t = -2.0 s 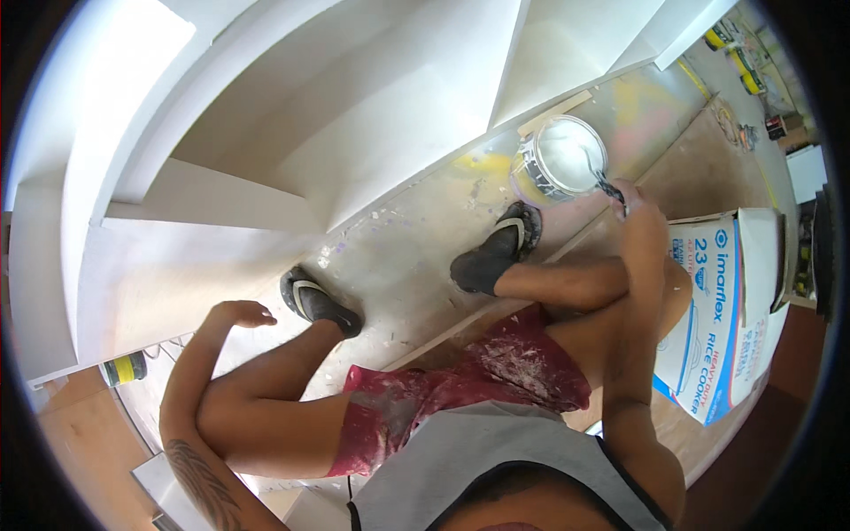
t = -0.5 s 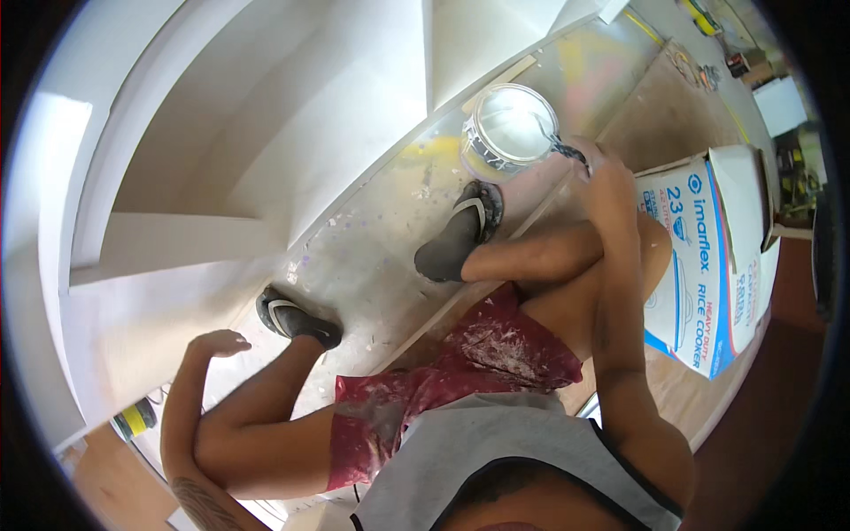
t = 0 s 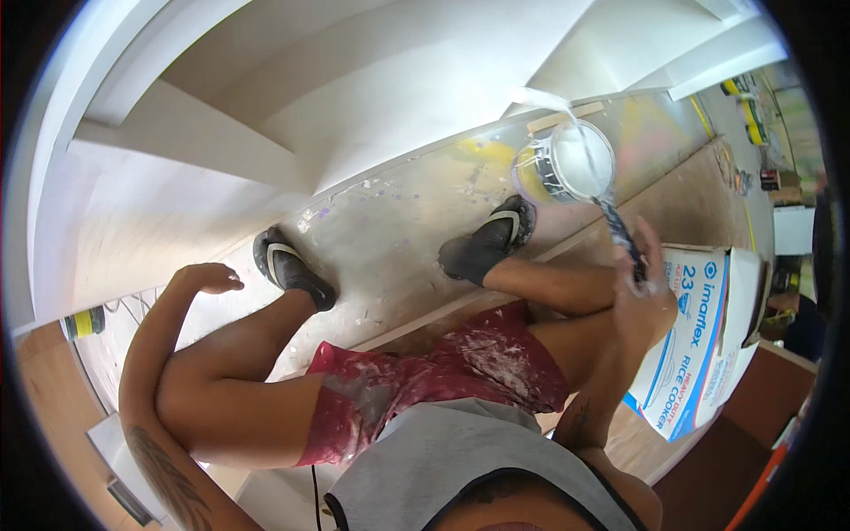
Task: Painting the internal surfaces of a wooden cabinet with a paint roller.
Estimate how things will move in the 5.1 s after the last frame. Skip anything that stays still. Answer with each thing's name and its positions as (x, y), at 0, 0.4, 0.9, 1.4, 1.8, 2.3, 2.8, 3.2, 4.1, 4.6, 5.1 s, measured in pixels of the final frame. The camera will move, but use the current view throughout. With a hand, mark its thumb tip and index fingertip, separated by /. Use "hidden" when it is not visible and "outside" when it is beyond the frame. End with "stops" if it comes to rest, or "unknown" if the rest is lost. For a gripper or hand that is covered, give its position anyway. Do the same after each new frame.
small paint roller with black handle: (594, 179) (373, 166) (325, 120) (318, 126) (327, 171) (323, 186) (298, 114) (307, 135) (308, 144) (290, 104) (287, 102)
left hand: (243, 288)/(236, 282) (261, 294)/(255, 286) (284, 296)/(283, 279) (285, 300)/(284, 295) (286, 307)/(284, 299) (281, 310)/(281, 299) (280, 312)/(279, 305) (282, 311)/(285, 298) (283, 310)/(289, 293) (288, 307)/(299, 288) (285, 312)/(293, 293)
right hand: (619, 252)/(631, 228) (402, 219)/(406, 199) (332, 146)/(330, 155) (325, 153)/(325, 162) (332, 202)/(333, 208) (327, 217)/(338, 203) (299, 138)/(306, 135) (310, 161)/(319, 156) (311, 171)/(314, 176) (293, 126)/(296, 133) (285, 123)/(287, 132)

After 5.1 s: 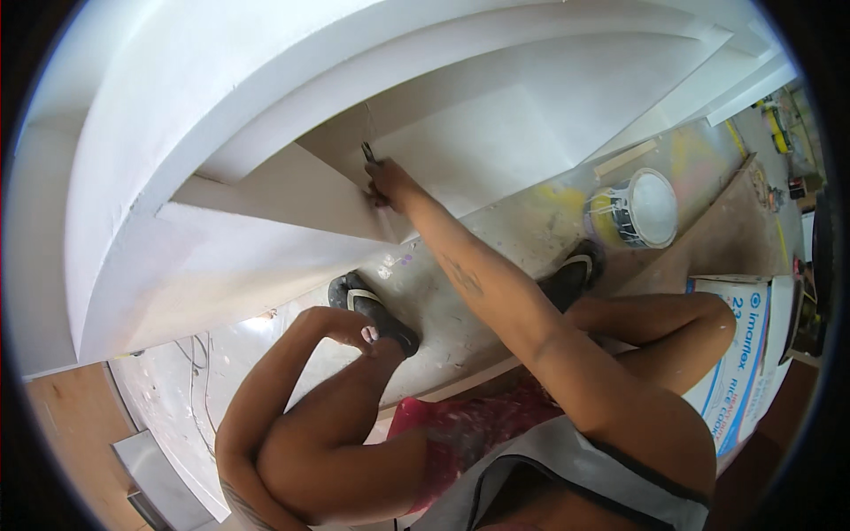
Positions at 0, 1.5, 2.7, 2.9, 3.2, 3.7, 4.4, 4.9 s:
small paint roller with black handle: (367, 145) (394, 200) (352, 135) (389, 188) (395, 197) (404, 143) (394, 116) (460, 246)
right hand: (366, 167)/(367, 176) (404, 231)/(407, 235) (350, 153)/(369, 170) (398, 219)/(413, 225) (396, 227)/(409, 232) (413, 167)/(424, 176) (394, 135)/(409, 144) (472, 284)/(484, 283)

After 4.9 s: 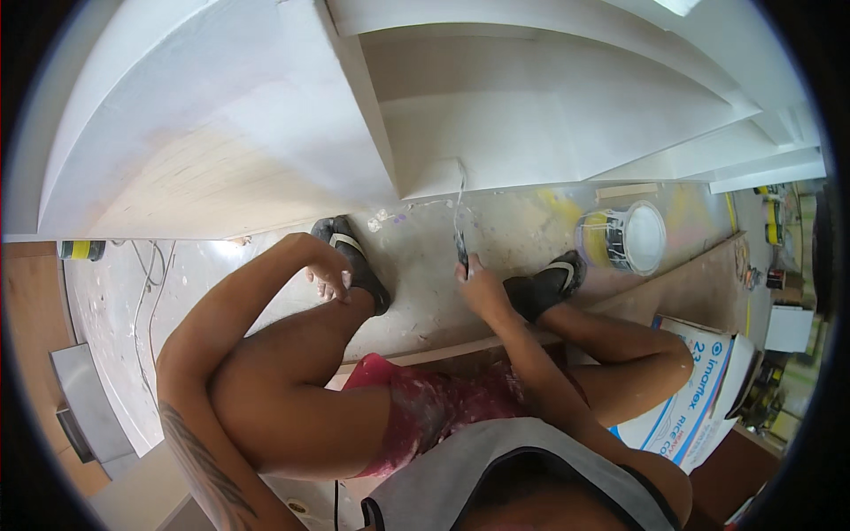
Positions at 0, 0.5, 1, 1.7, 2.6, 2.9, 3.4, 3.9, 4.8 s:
small paint roller with black handle: (457, 219) (440, 192) (445, 227) (460, 245) (449, 217) (438, 193) (422, 186) (427, 170) (442, 213)
right hand: (460, 258)/(470, 261) (440, 235)/(453, 233) (446, 272)/(459, 269) (462, 299)/(474, 294) (453, 261)/(465, 258) (439, 229)/(451, 227) (423, 234)/(436, 228) (426, 211)/(439, 206) (446, 256)/(456, 249)

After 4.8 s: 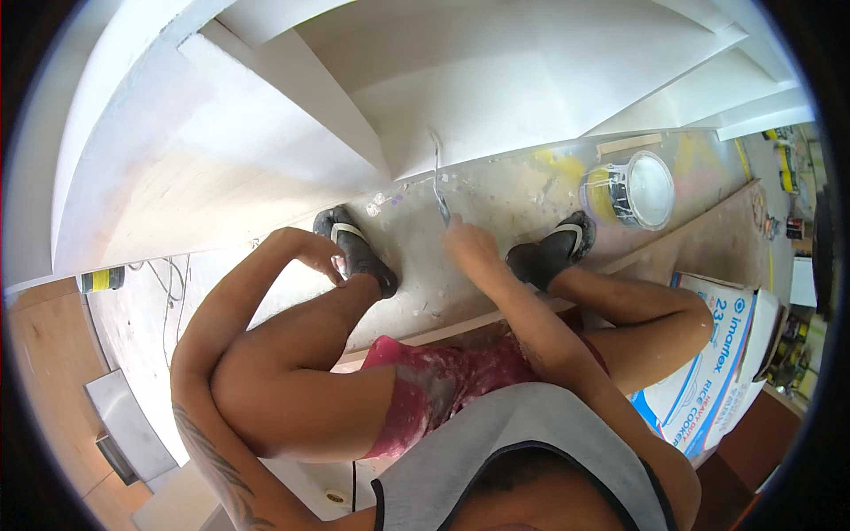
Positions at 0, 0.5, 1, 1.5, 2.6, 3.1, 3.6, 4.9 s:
small paint roller with black handle: (437, 189) (444, 203) (438, 162) (469, 199) (496, 206) (487, 183) (456, 133) (448, 145)
left hand: (341, 291)/(339, 267) (328, 291)/(330, 277) (334, 282)/(334, 266) (332, 285)/(334, 272) (325, 283)/(328, 271) (328, 285)/(331, 273) (327, 277)/(329, 269) (336, 272)/(337, 262)
right hand: (446, 231)/(456, 223) (453, 250)/(465, 243) (445, 206)/(458, 205) (474, 240)/(488, 239) (499, 249)/(512, 249) (492, 226)/(505, 223) (459, 165)/(471, 169) (454, 179)/(466, 178)

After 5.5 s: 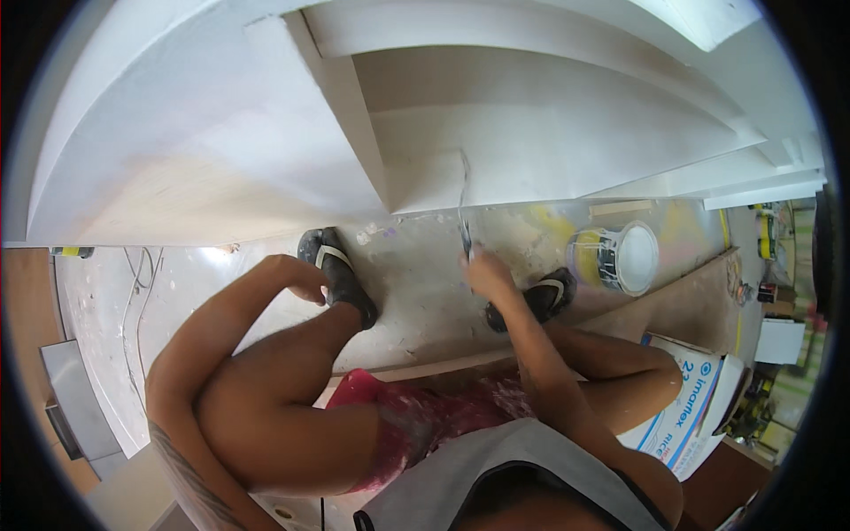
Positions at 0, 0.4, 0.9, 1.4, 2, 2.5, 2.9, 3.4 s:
small paint roller with black handle: (462, 212) (496, 198) (479, 90) (511, 258) (499, 108) (519, 255) (534, 214) (544, 274)
left hand: (322, 307)/(325, 293) (321, 300)/(321, 287) (328, 307)/(331, 295) (307, 303)/(309, 293) (319, 321)/(322, 311) (317, 315)/(318, 303) (309, 296)/(311, 284) (324, 290)/(324, 280)
right hand: (459, 245)/(471, 249) (491, 233)/(502, 237) (473, 113)/(481, 126) (514, 297)/(520, 300) (492, 131)/(501, 146) (516, 292)/(525, 294) (529, 246)/(537, 253) (549, 312)/(554, 322)

